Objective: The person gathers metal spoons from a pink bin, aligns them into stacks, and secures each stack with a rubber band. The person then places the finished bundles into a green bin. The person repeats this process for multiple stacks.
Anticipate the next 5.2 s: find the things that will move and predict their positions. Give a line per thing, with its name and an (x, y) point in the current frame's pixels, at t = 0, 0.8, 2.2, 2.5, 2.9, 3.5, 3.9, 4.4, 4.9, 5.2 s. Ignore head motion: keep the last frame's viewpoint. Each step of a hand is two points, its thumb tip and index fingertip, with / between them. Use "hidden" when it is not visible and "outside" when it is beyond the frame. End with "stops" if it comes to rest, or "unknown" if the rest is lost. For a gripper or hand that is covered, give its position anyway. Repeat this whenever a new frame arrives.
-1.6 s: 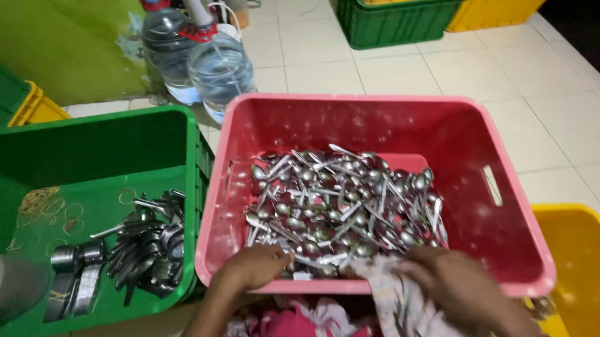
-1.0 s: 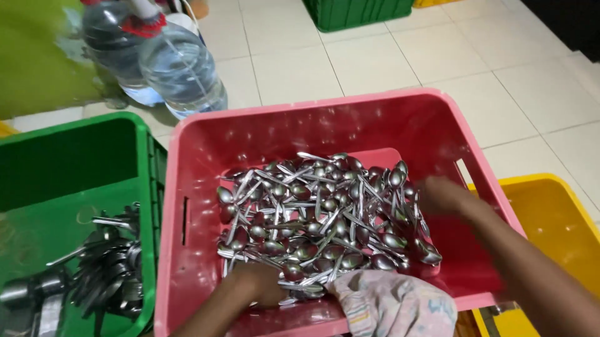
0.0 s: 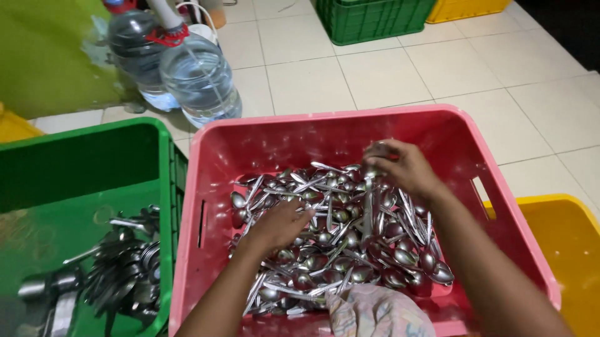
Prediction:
stack of metal spoons: (371, 178) (324, 183) (354, 176) (356, 174) (351, 178) (367, 175) (348, 182) (362, 175) (379, 164) (372, 178)
metal spoon: hidden hidden hidden hidden hidden hidden (314, 178) (318, 165) hidden hidden
left hand: (310, 210)/(301, 211) (302, 185)/(323, 207) (300, 196)/(307, 186) (302, 187)/(303, 185) (315, 152)/(324, 148) (293, 204)/(288, 206) (306, 214)/(299, 213) (310, 197)/(309, 198) (311, 201)/(312, 201) (323, 200)/(326, 200)
right hand: (364, 171)/(364, 155) (306, 177)/(313, 159) (345, 159)/(342, 153) (341, 164)/(339, 152) (345, 159)/(340, 154) (352, 161)/(354, 156) (330, 164)/(336, 158) (369, 152)/(366, 141) (403, 131)/(394, 133) (370, 146)/(377, 135)

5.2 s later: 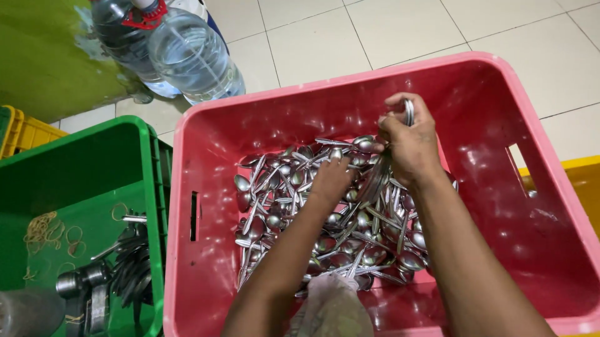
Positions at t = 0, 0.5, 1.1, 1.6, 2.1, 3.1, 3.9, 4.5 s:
stack of metal spoons: (387, 154) (362, 162) (382, 160) (386, 164) (373, 154) (366, 165) (371, 161) (380, 156)
metal spoon: hidden hidden hidden (313, 167) (357, 164) hidden hidden hidden
left hand: (343, 176)/(346, 175) (337, 138)/(342, 137) (301, 187)/(303, 174) (305, 193)/(302, 193) (343, 199)/(339, 198) (319, 174)/(311, 172) (269, 159)/(267, 152) (291, 174)/(289, 163)
right hand: (381, 116)/(389, 99) (342, 154)/(344, 138) (351, 140)/(362, 128) (356, 139)/(370, 132) (376, 124)/(379, 118) (341, 130)/(361, 129) (367, 123)/(372, 124) (390, 108)/(396, 104)

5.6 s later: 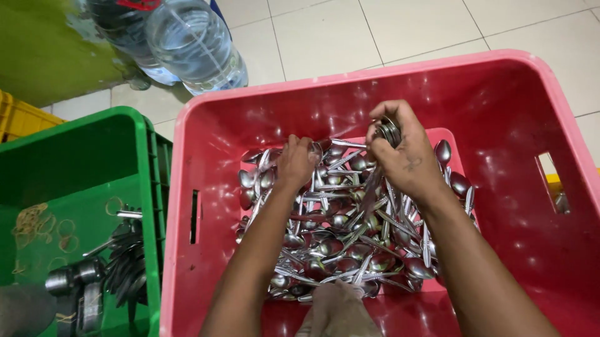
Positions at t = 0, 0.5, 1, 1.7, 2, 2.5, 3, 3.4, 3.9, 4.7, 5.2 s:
stack of metal spoons: (382, 159) (372, 168) (374, 192) (373, 187) (377, 183) (367, 181) (372, 174) (384, 168) (382, 160) (377, 173) (370, 180)
metal spoon: hidden (332, 178) (329, 205) hidden hidden hidden hidden hidden hidden hidden hidden
metal spoon: hidden hidden hidden hidden hidden hidden (305, 172) (337, 144) hidden hidden hidden
left hand: (313, 156)/(309, 143) (326, 147)/(319, 142) (317, 158)/(306, 156) (310, 173)/(311, 164) (320, 177)/(319, 177) (322, 146)/(320, 150) (302, 190)/(293, 191) (323, 159)/(330, 164) (295, 162)/(296, 154) (280, 184)/(269, 164) (293, 162)/(291, 162)
right hand: (374, 145)/(369, 117) (344, 171)/(356, 148) (364, 167)/(351, 137) (363, 163)/(355, 129) (358, 164)/(352, 147) (348, 165)/(353, 152) (366, 150)/(365, 127) (369, 128)/(389, 121) (385, 134)/(394, 111) (360, 148)/(364, 133) (344, 166)/(355, 144)

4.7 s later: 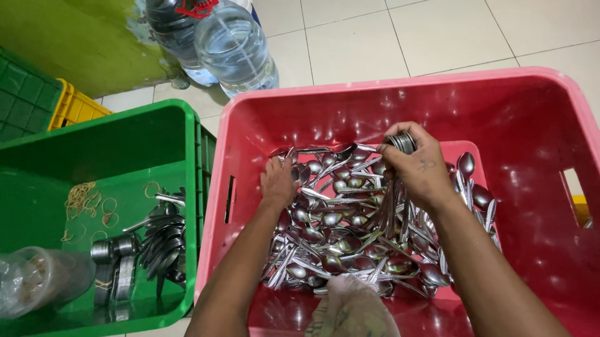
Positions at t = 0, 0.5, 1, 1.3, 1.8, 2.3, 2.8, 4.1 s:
stack of metal spoons: (397, 173) (389, 179) (378, 183) (384, 181) (378, 180) (382, 183) (386, 180) (387, 179)
left hand: (298, 184)/(289, 164) (315, 161)/(312, 162) (318, 170)/(318, 160) (298, 185)/(296, 176) (352, 154)/(351, 147) (282, 193)/(283, 189) (326, 150)/(333, 144) (325, 159)/(330, 154)
right hand: (382, 149)/(387, 135) (365, 164)/(377, 146) (371, 170)/(370, 147) (374, 161)/(376, 142) (354, 172)/(367, 148) (357, 171)/(363, 154) (374, 155)/(376, 130) (362, 169)/(376, 148)

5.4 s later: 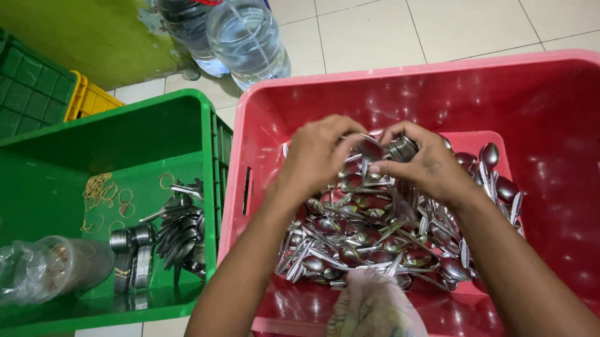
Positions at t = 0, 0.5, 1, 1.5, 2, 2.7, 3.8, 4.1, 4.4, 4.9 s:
stack of metal spoons: (403, 173) (413, 171) (410, 173) (415, 168) (413, 168) (412, 175) (423, 163) (423, 163) (420, 166) (423, 171)
left hand: (359, 139)/(361, 135) (334, 177)/(335, 167) (356, 145)/(361, 140) (354, 174)/(352, 163) (355, 149)/(355, 142) (341, 178)/(344, 165) (360, 195)/(378, 192) (359, 200)/(366, 197) (367, 173)/(362, 167) (381, 128)/(383, 122)
right hand: (376, 176)/(385, 150) (392, 160)/(395, 130) (385, 164)/(392, 145) (405, 148)/(407, 116) (388, 157)/(399, 138) (391, 151)/(395, 133) (418, 136)/(421, 116) (410, 138)/(414, 120) (399, 151)/(405, 124) (420, 147)/(421, 124)

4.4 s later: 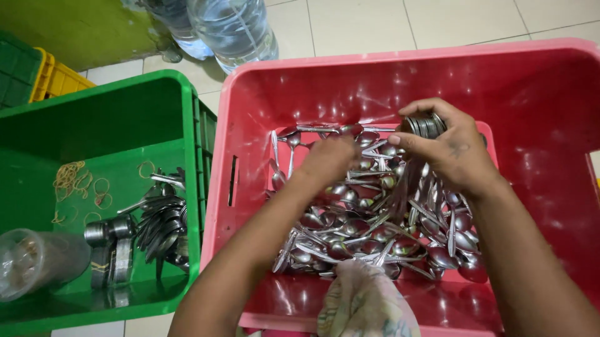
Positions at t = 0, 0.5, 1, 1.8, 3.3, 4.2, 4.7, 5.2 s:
stack of metal spoons: (415, 159) (418, 164) (413, 164) (404, 153) (416, 167) (408, 177) (406, 177) (407, 166)
left hand: (359, 165)/(354, 159) (376, 118)/(377, 112) (332, 173)/(327, 181) (399, 152)/(381, 127) (396, 195)/(390, 190) (400, 213)/(397, 198) (398, 206)/(398, 192) (413, 209)/(410, 201)
right hand: (394, 142)/(401, 115) (415, 139)/(417, 115) (396, 143)/(397, 119) (385, 140)/(399, 88) (406, 130)/(422, 101) (397, 138)/(407, 108) (397, 137)/(405, 104) (400, 125)/(416, 107)

